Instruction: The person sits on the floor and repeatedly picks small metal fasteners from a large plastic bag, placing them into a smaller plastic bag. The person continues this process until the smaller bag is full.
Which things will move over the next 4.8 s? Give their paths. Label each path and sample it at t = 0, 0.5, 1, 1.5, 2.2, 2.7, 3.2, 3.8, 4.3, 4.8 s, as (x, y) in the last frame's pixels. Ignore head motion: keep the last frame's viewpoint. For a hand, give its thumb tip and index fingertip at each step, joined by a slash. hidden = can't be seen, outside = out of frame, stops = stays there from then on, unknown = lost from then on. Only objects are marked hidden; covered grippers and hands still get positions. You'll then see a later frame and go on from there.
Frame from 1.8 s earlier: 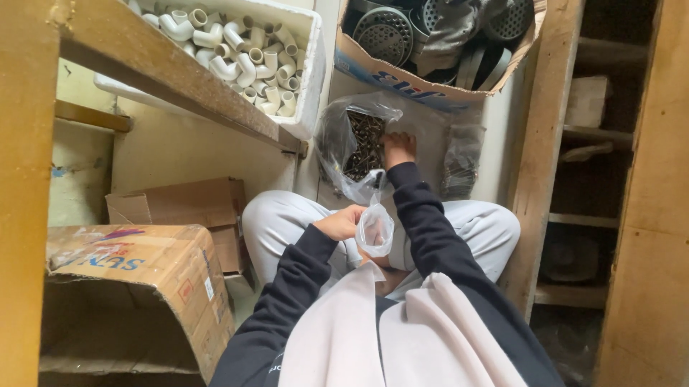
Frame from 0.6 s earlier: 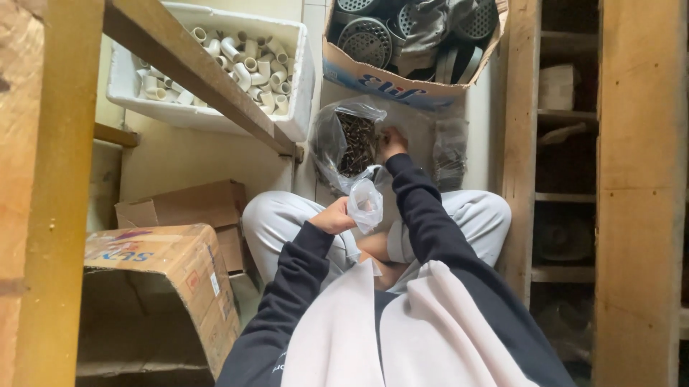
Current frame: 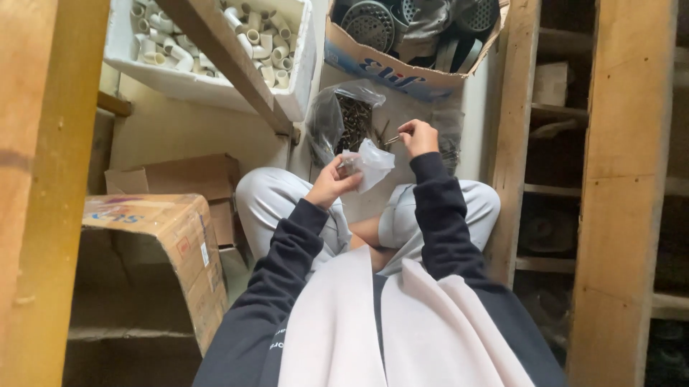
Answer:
small clear plastic bag: (368, 166) (366, 195) (373, 206) (371, 212) (370, 210) (376, 215) (378, 208) (349, 205) (355, 200) (360, 202)
first bunch of metal screws: (395, 138) (392, 196) (396, 204) (398, 216) (386, 217) hidden hidden hidden hidden hidden
left hand: (360, 176)/(357, 154) (354, 184)/(356, 179) (360, 195)/(359, 185) (368, 208)/(363, 196) (369, 199)/(375, 196) (361, 203)/(368, 188) (370, 203)/(379, 195) (349, 198)/(348, 188) (359, 195)/(355, 184) (361, 193)/(358, 184)
right hand: (403, 134)/(400, 129) (394, 194)/(387, 190) (399, 203)/(397, 197) (394, 214)/(396, 209) (392, 252)/(387, 223) (398, 234)/(399, 232) (394, 223)/(396, 224) (400, 214)/(387, 201) (388, 145)/(383, 137) (390, 137)/(387, 135)

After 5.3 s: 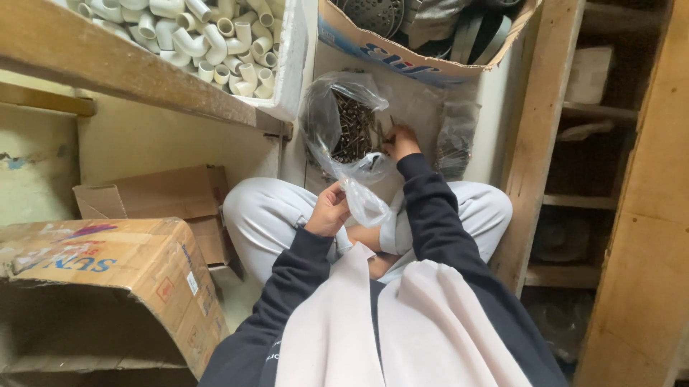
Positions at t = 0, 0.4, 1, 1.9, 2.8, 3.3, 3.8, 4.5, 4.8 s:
small clear plastic bag: (362, 201) (359, 184) (384, 271) (384, 274) (386, 296) (394, 307) (396, 300) (398, 283) (397, 274)
second bunch of metal screws: (388, 140) (388, 149) (448, 273) (440, 307) hidden hidden hidden hidden hidden
left hand: (356, 198)/(357, 186) (345, 185)/(345, 179) (369, 273)/(367, 261) (366, 270)/(364, 263) (379, 281)/(383, 268) (391, 292)/(397, 277) (394, 295)/(402, 278) (389, 281)/(398, 268) (393, 289)/(397, 283)
right hand: (382, 142)/(385, 137) (398, 159)/(397, 153) (452, 284)/(452, 268) (442, 312)/(426, 299) (428, 301)/(410, 287) (428, 322)/(403, 309) (420, 293)/(407, 292) (427, 296)/(390, 266) (432, 249)/(405, 238)

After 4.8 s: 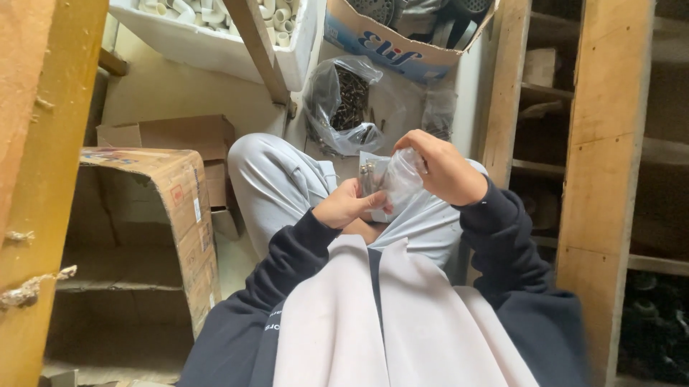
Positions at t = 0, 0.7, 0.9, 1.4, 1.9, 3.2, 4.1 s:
small clear plastic bag: (390, 183) (391, 179) (384, 168) (341, 143) (350, 161) (361, 141) (382, 184)
third bunch of metal screws: hidden hidden hidden hidden hidden (395, 91) (431, 180)
left hand: (385, 194)/(389, 195) (382, 184)/(389, 174) (365, 175)/(369, 163) (337, 159)/(337, 152) (354, 176)/(352, 162) (351, 141)/(351, 141) (370, 178)/(371, 170)
right hand: (420, 161)/(397, 145) (407, 156)/(395, 157) (401, 140)/(389, 133) (395, 124)/(393, 116) (358, 174)/(356, 167) (399, 106)/(400, 101) (430, 182)/(425, 181)

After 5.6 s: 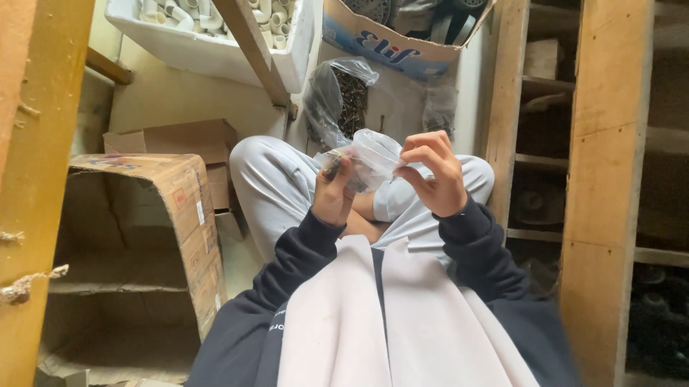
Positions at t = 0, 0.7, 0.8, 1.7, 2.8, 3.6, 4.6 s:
small clear plastic bag: (365, 161) (370, 162) (370, 163) (366, 181) (367, 170) (364, 143) (378, 197)
fourth bunch of metal screws: hidden hidden hidden hidden (373, 122) (403, 88) (425, 183)
left hand: (346, 155)/(356, 155) (351, 167)/(376, 153) (371, 183)/(378, 160) (365, 185)/(368, 175) (363, 176)/(369, 167) (359, 155)/(357, 142) (367, 187)/(369, 191)
right hand: (393, 165)/(397, 160) (380, 159)/(380, 160) (392, 154)/(389, 154) (386, 140)/(379, 131) (374, 123)/(371, 116) (409, 92)/(404, 85) (421, 190)/(408, 185)

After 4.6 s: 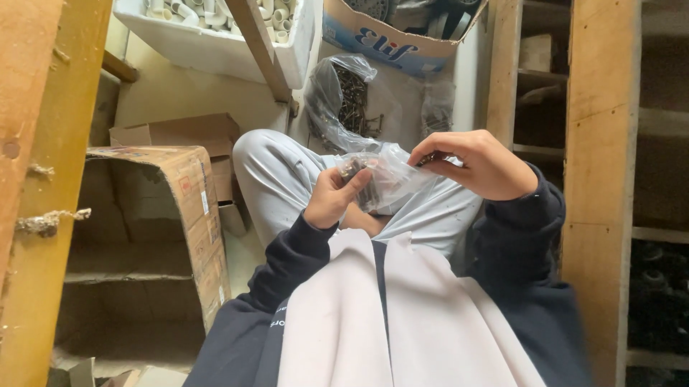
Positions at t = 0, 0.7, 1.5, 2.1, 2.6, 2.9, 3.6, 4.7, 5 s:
small clear plastic bag: (381, 178) (384, 180) (385, 172) (379, 159) (345, 117) (348, 110) (360, 117) (385, 124) (380, 127)
fourth bunch of metal screws: (427, 159) (402, 167) hidden hidden hidden hidden hidden hidden hidden
left hand: (370, 168)/(372, 174) (370, 168)/(379, 164) (366, 176)/(378, 163) (381, 186)/(378, 168) (367, 148)/(352, 133) (366, 141)/(353, 134) (360, 143)/(346, 126) (372, 148)/(354, 145) (362, 139)/(341, 122)
right hand: (424, 167)/(411, 161) (414, 167)/(393, 165) (406, 145)/(390, 130) (379, 124)/(373, 127) (378, 138)/(384, 140) (370, 144)/(379, 124) (382, 139)/(380, 134) (413, 137)/(413, 141) (391, 140)/(401, 142)

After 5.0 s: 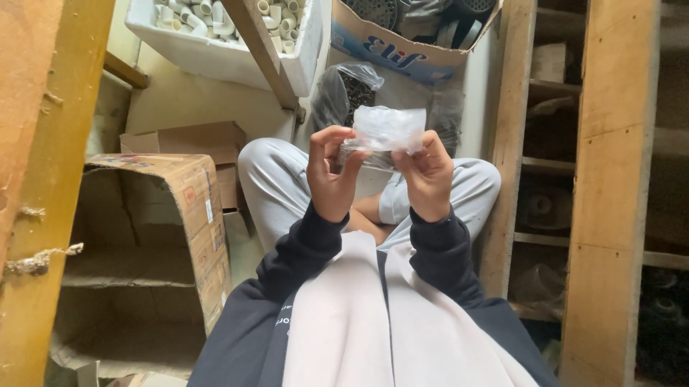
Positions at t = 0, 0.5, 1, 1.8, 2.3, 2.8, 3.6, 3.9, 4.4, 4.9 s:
small clear plastic bag: (384, 137) (385, 130) (390, 128) (394, 121) (386, 124) (390, 138) (364, 148) (342, 168) (342, 170) (347, 166)
left hand: (365, 149)/(344, 131) (368, 141)/(352, 112) (376, 145)/(371, 129) (383, 150)/(377, 126) (380, 145)/(374, 126) (370, 143)/(371, 140) (349, 158)/(356, 145) (318, 161)/(333, 150) (319, 155)/(339, 155) (324, 152)/(343, 153)
right hand: (395, 150)/(405, 151) (393, 145)/(393, 138) (397, 141)/(403, 131) (401, 139)/(412, 131) (402, 136)/(409, 129) (440, 97)/(425, 84) (379, 95)/(367, 71) (388, 110)/(385, 102) (369, 132)/(369, 125) (366, 137)/(366, 131)

